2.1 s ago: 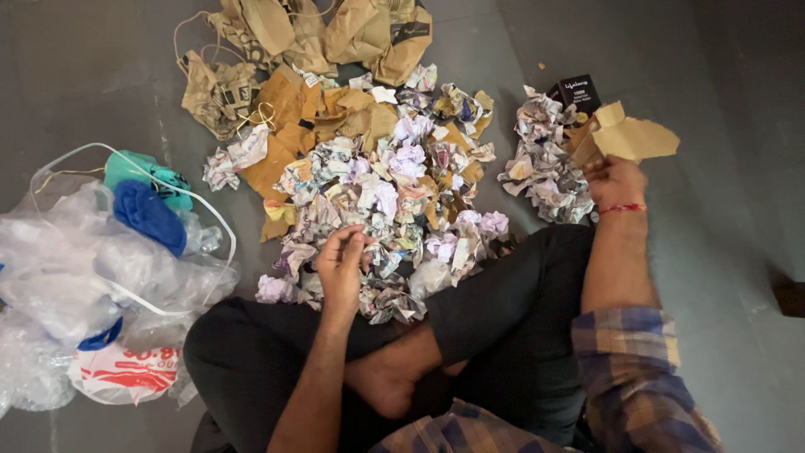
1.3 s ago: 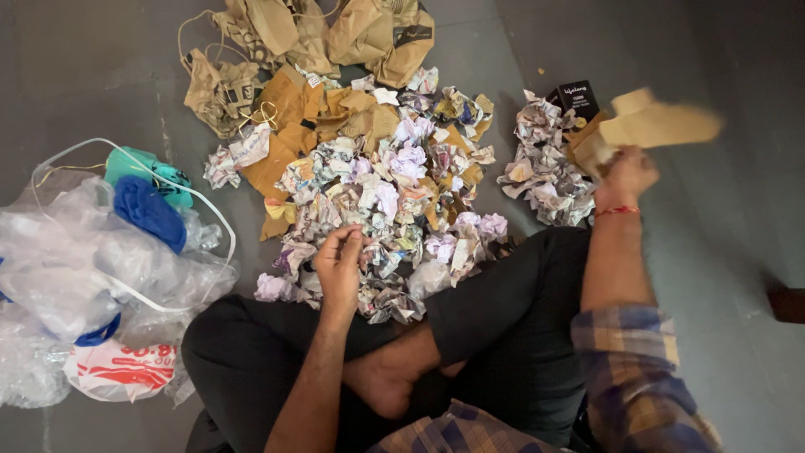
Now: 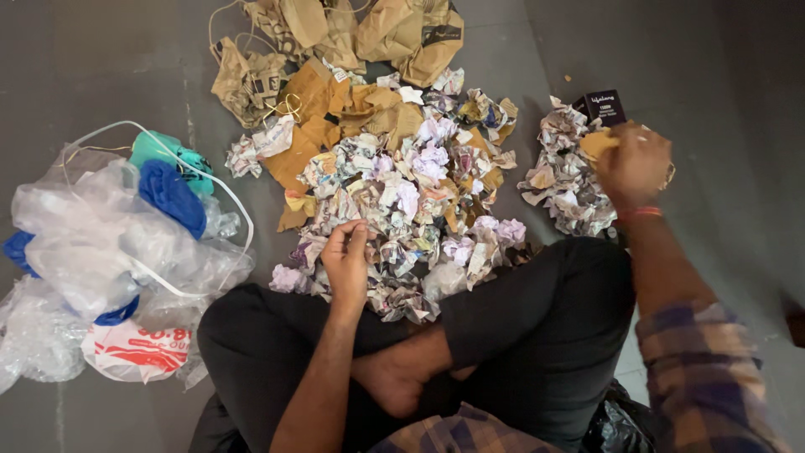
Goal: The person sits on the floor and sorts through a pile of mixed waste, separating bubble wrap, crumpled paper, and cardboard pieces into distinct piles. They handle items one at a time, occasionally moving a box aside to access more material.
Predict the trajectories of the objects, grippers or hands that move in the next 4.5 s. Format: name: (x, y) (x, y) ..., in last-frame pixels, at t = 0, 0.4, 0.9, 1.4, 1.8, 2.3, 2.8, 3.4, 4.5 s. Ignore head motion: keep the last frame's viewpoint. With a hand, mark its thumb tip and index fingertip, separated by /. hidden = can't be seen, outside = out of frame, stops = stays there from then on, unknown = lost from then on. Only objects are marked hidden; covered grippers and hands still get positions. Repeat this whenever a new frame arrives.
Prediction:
rounded brown cardboard scrap: (491, 180) (491, 180) (491, 180) (468, 148) (481, 121) (400, 193) (411, 188) (645, 126) hidden
left hand: (362, 228)/(366, 225) (359, 228)/(364, 224) (359, 227)/(363, 226) (361, 230)/(365, 227) (361, 230)/(366, 226) (385, 234)/(373, 216) (373, 236)/(365, 224) (368, 235)/(371, 231) (375, 234)/(378, 227)
right hand: (608, 150)/(611, 137) (466, 167)/(468, 147) (483, 152)/(498, 135) (470, 165)/(474, 151) (487, 139)/(489, 132) (423, 201)/(419, 192) (447, 208)/(435, 200) (649, 138)/(671, 136) (629, 191)/(631, 189)

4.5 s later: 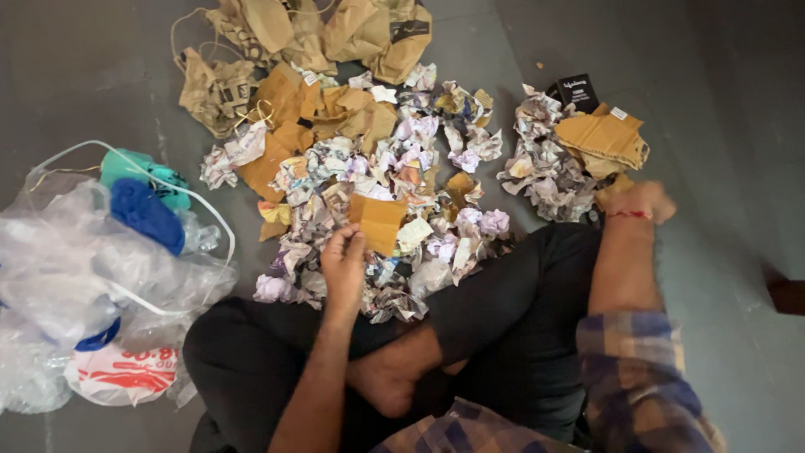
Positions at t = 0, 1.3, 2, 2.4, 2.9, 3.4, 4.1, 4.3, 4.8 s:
rounded brown cardboard scrap: hidden (670, 170) (629, 189) (627, 196) stops
angular brown cardboard scrap: (377, 223) (379, 212) (379, 214) (378, 216) (375, 219) (406, 225) (622, 136) (615, 139) (610, 145)
left hand: (360, 234)/(363, 227) (369, 236)/(369, 228) (365, 235)/(365, 226) (357, 231)/(350, 225) (365, 227)/(349, 220) (382, 244)/(383, 236) (372, 235)/(373, 227) (368, 233)/(370, 227) (347, 214)/(349, 210)
right hand: (610, 177)/(611, 175) (673, 189)/(680, 171) (631, 200)/(633, 194) (633, 194)/(628, 188) (573, 166)/(576, 157) (429, 227)/(421, 214) (614, 142)/(616, 141) (609, 145)/(606, 146) (588, 145)/(592, 145)

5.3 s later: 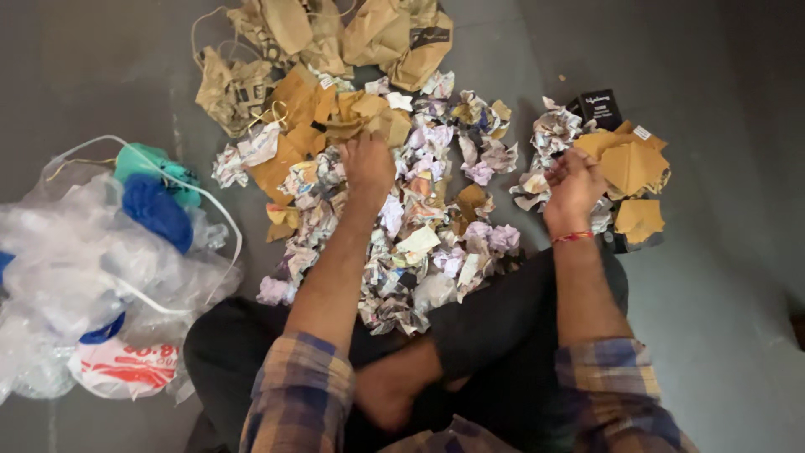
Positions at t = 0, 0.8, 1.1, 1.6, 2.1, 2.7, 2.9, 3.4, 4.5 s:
small brown cardboard scrap: (371, 127) (384, 211) (401, 239) (400, 250) (598, 160) (631, 168) (629, 177) stops
crumpled white paper: (259, 145) (259, 145) (259, 145) (259, 145) (259, 145) (259, 145) (259, 145) (259, 145) (258, 119)
left hand: (385, 150)/(379, 137) (373, 229)/(369, 216) (378, 239)/(384, 231) (379, 235)/(383, 240) (380, 239)/(392, 237) (377, 237)/(390, 235) (374, 235)/(386, 232) (257, 202)/(259, 203) (271, 170)/(266, 167)
right hand: (572, 151)/(574, 153) (433, 235)/(413, 206) (424, 235)/(411, 219) (441, 242)/(411, 231) (617, 146)/(611, 127) (660, 161)/(668, 155) (663, 160)/(666, 159) (570, 163)/(580, 157) (552, 162)/(561, 155)

